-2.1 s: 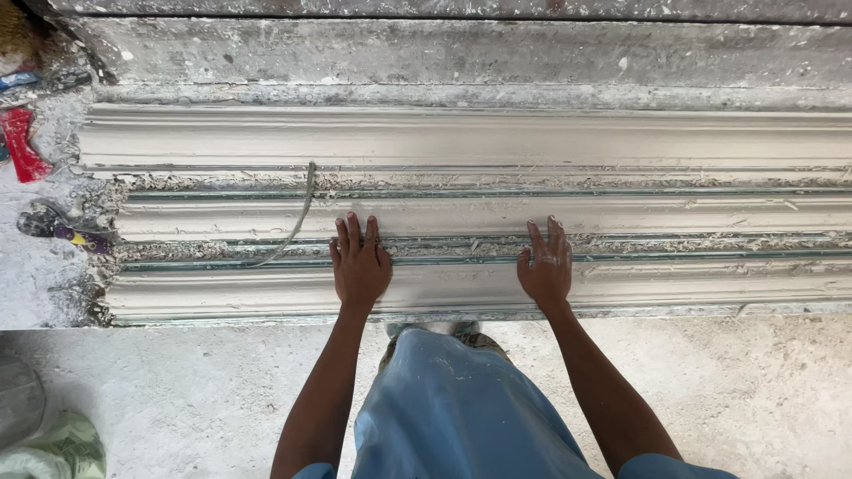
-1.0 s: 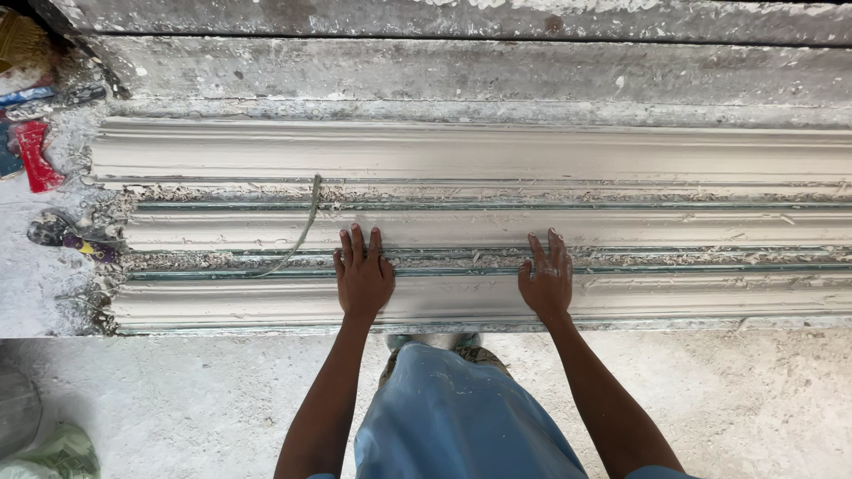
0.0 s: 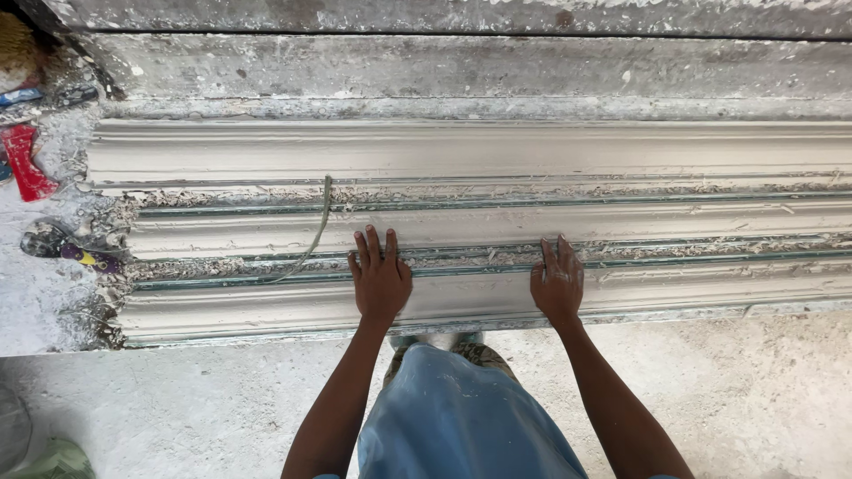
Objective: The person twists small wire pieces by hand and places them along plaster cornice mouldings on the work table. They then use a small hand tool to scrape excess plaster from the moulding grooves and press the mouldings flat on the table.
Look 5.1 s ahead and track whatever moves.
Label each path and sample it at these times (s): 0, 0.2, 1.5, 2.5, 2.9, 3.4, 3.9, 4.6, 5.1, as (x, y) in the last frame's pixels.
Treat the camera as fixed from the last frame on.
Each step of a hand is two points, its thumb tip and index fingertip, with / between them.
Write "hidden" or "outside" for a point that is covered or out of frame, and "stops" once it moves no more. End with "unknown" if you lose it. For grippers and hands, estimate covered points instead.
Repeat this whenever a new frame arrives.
green twine strand: (319, 236) (319, 236) (368, 269) (306, 234) (295, 235) (306, 246) (321, 263) stops
left hand: (399, 261)/(389, 230) (400, 255)/(391, 230) (375, 285)/(372, 292) (294, 246)/(298, 238) (295, 240)/(301, 230) (296, 234)/(307, 229) (319, 242)/(314, 239) (310, 235)/(318, 233) (305, 236)/(305, 232)
right hand: (537, 258)/(542, 233) (527, 268)/(534, 241) (376, 273)/(371, 276) (330, 244)/(335, 243) (317, 242)/(328, 247) (321, 239)/(327, 238) (325, 241)/(332, 236) (329, 231)/(332, 233) (317, 236)/(328, 236)

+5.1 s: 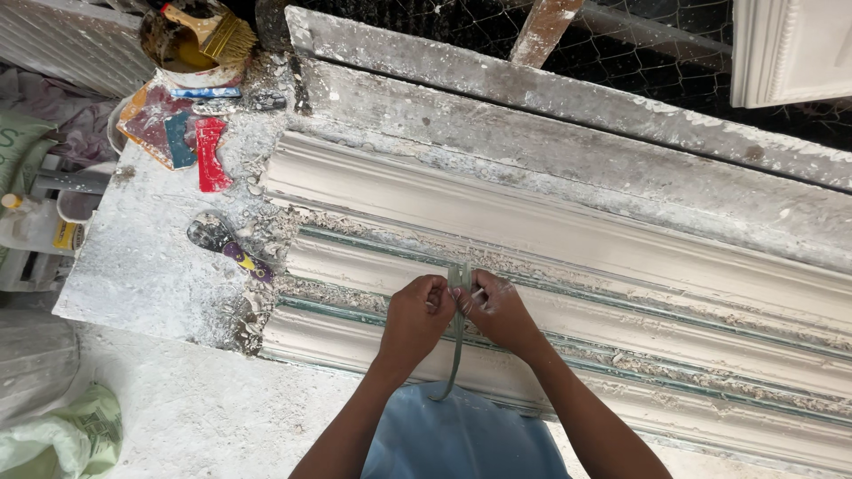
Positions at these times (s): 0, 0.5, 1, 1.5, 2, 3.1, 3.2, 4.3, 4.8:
green twine strand: (459, 330) (463, 332) (696, 307) (494, 299) (466, 304) (479, 282) (503, 281) (478, 300) (476, 282)
green twine strand: hidden hidden (386, 260) (398, 239) (393, 257) stops
green twine strand: hidden hidden hidden hidden hidden (456, 299) (448, 283) (378, 240) (378, 240)
left hand: (450, 293)/(447, 287) (460, 288)/(459, 284) (378, 254)/(378, 258) (405, 237)/(401, 222) (468, 284)/(471, 279) (447, 277)/(448, 278) (430, 264)/(428, 263) (476, 291)/(474, 278) (470, 285)/(473, 280)
right hand: (454, 292)/(460, 292) (465, 294)/(468, 291) (709, 306)/(700, 311) (517, 281)/(505, 278) (478, 286)/(477, 286) (474, 291)/(475, 291) (498, 290)/(496, 293) (487, 284)/(487, 286) (479, 288)/(480, 286)

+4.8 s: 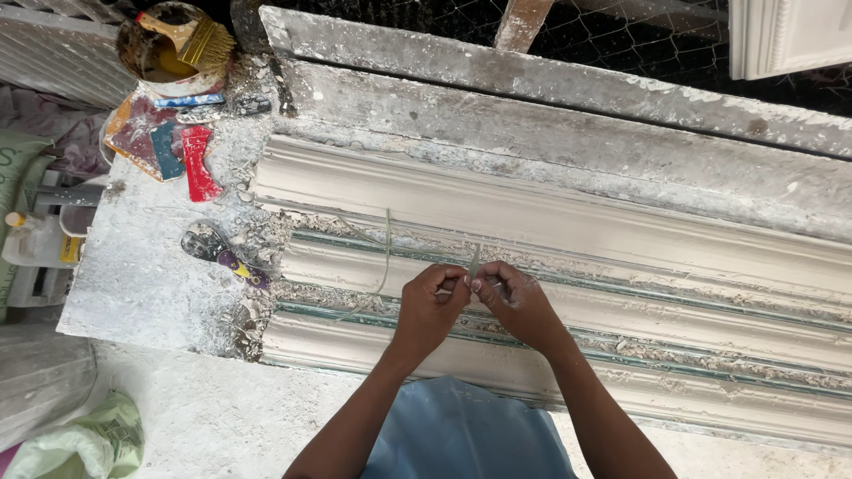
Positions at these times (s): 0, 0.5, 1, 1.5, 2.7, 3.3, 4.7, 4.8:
green twine strand: (473, 277) (469, 281) (467, 281) (470, 281) (558, 306) (540, 303) (560, 323) (564, 314)
green twine strand: hidden hidden hidden hidden (430, 233) (439, 253) stops
left hand: (467, 281)/(469, 276) (466, 282)/(469, 275) (465, 280)/(462, 278) (466, 281)/(466, 281) (416, 226)/(401, 205) (525, 304)/(533, 308) (546, 326)/(562, 317) (547, 312)/(557, 305)
right hand: (476, 282)/(477, 280) (474, 286)/(480, 280) (469, 283)/(475, 278) (470, 282)/(477, 281) (579, 254)/(570, 259) (565, 280)/(551, 288) (567, 330)/(548, 326) (594, 305)/(573, 296)

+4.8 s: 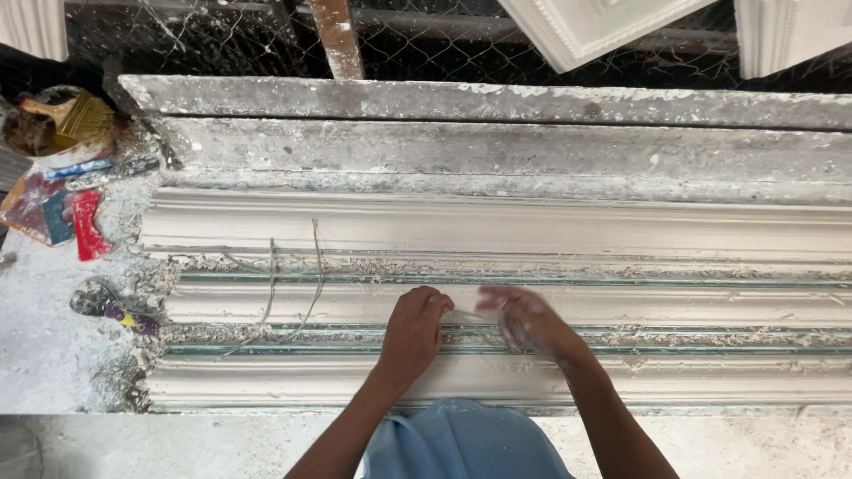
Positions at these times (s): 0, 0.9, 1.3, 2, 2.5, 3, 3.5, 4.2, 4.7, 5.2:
green twine strand: (463, 314) (480, 299) (474, 305) (455, 319) (464, 317) (472, 310) (466, 309) (469, 315) (460, 320) (468, 307)
left hand: (437, 313)/(445, 304) (473, 324)/(472, 320) (472, 317)/(470, 310) (479, 353)/(483, 355) (461, 297)/(465, 305) (466, 295)/(468, 301) (458, 313)/(462, 309) stops
right hand: (496, 302)/(481, 297) (482, 296)/(473, 290) (480, 297)/(465, 297) (483, 351)/(475, 350) (470, 304)/(477, 303) (481, 303)/(487, 299) (472, 309)/(470, 306) (470, 318)/(473, 311) (471, 310)/(475, 309) (476, 304)/(474, 290)

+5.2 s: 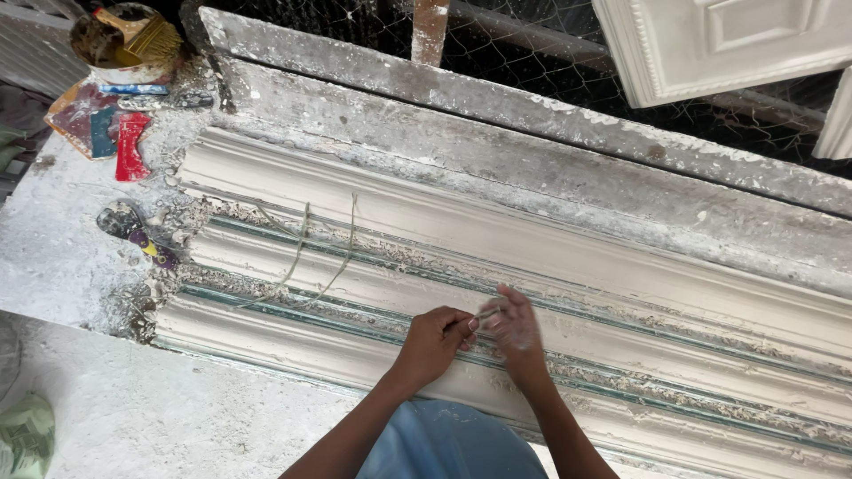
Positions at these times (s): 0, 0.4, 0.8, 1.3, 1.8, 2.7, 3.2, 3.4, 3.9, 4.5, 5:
green twine strand: (485, 317) (485, 323) (483, 312) (499, 319) (483, 316) (443, 310) (422, 305) (420, 302) (403, 314) (410, 308) (402, 224)
left hand: (477, 321)/(478, 324) (472, 324)/(472, 339) (467, 327)/(471, 340) (483, 339)/(500, 335) (451, 308)/(465, 319) (417, 299)/(423, 318) (426, 294)/(417, 292) (409, 296)/(420, 295) (408, 314)/(400, 317) (393, 310)/(395, 316) (409, 260)/(411, 250)
right hand: (493, 315)/(494, 302) (495, 319)/(491, 330) (501, 312)/(494, 325) (516, 303)/(514, 300) (513, 319)/(512, 326) (468, 316)/(471, 320) (443, 329)/(445, 335) (458, 321)/(459, 330) (437, 314)/(443, 319) (449, 311)/(451, 316) (465, 308)/(461, 303)

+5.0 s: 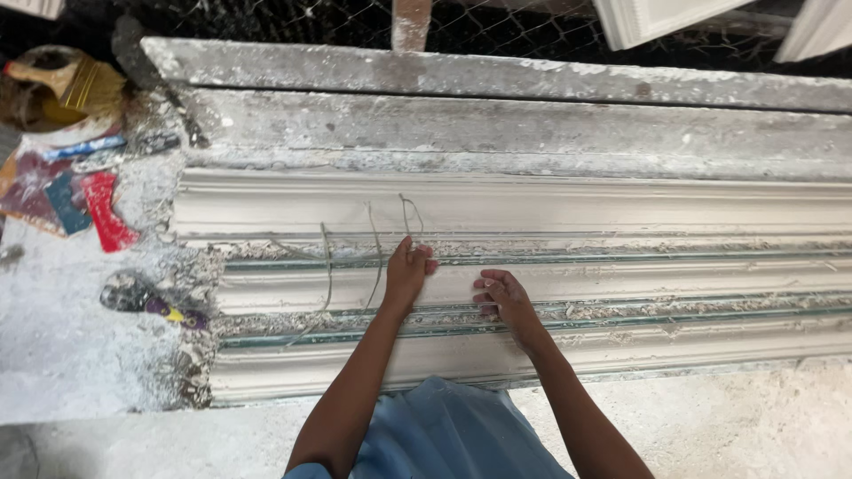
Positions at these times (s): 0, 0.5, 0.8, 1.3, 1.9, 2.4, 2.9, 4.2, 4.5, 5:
green twine strand: (379, 255) (374, 259) (463, 286) (472, 307) (466, 295) (469, 313) (460, 321) (462, 283) (479, 330) (470, 323)
left hand: (422, 248)/(419, 237) (408, 266)/(403, 250) (459, 309)/(464, 298) (454, 307)/(465, 309) (461, 300)/(463, 315) (440, 308)/(456, 287) (428, 314)/(435, 303) (464, 327)/(467, 319) (466, 348)/(476, 351) (457, 309)/(459, 312)
right hand: (491, 280)/(483, 276) (475, 284)/(465, 279) (473, 267)/(458, 267) (486, 267)/(477, 278) (474, 273)/(450, 276) (457, 297)/(451, 303) (484, 302)/(468, 296) (463, 313)/(460, 314) (468, 342)/(465, 340) (459, 305)/(469, 305)

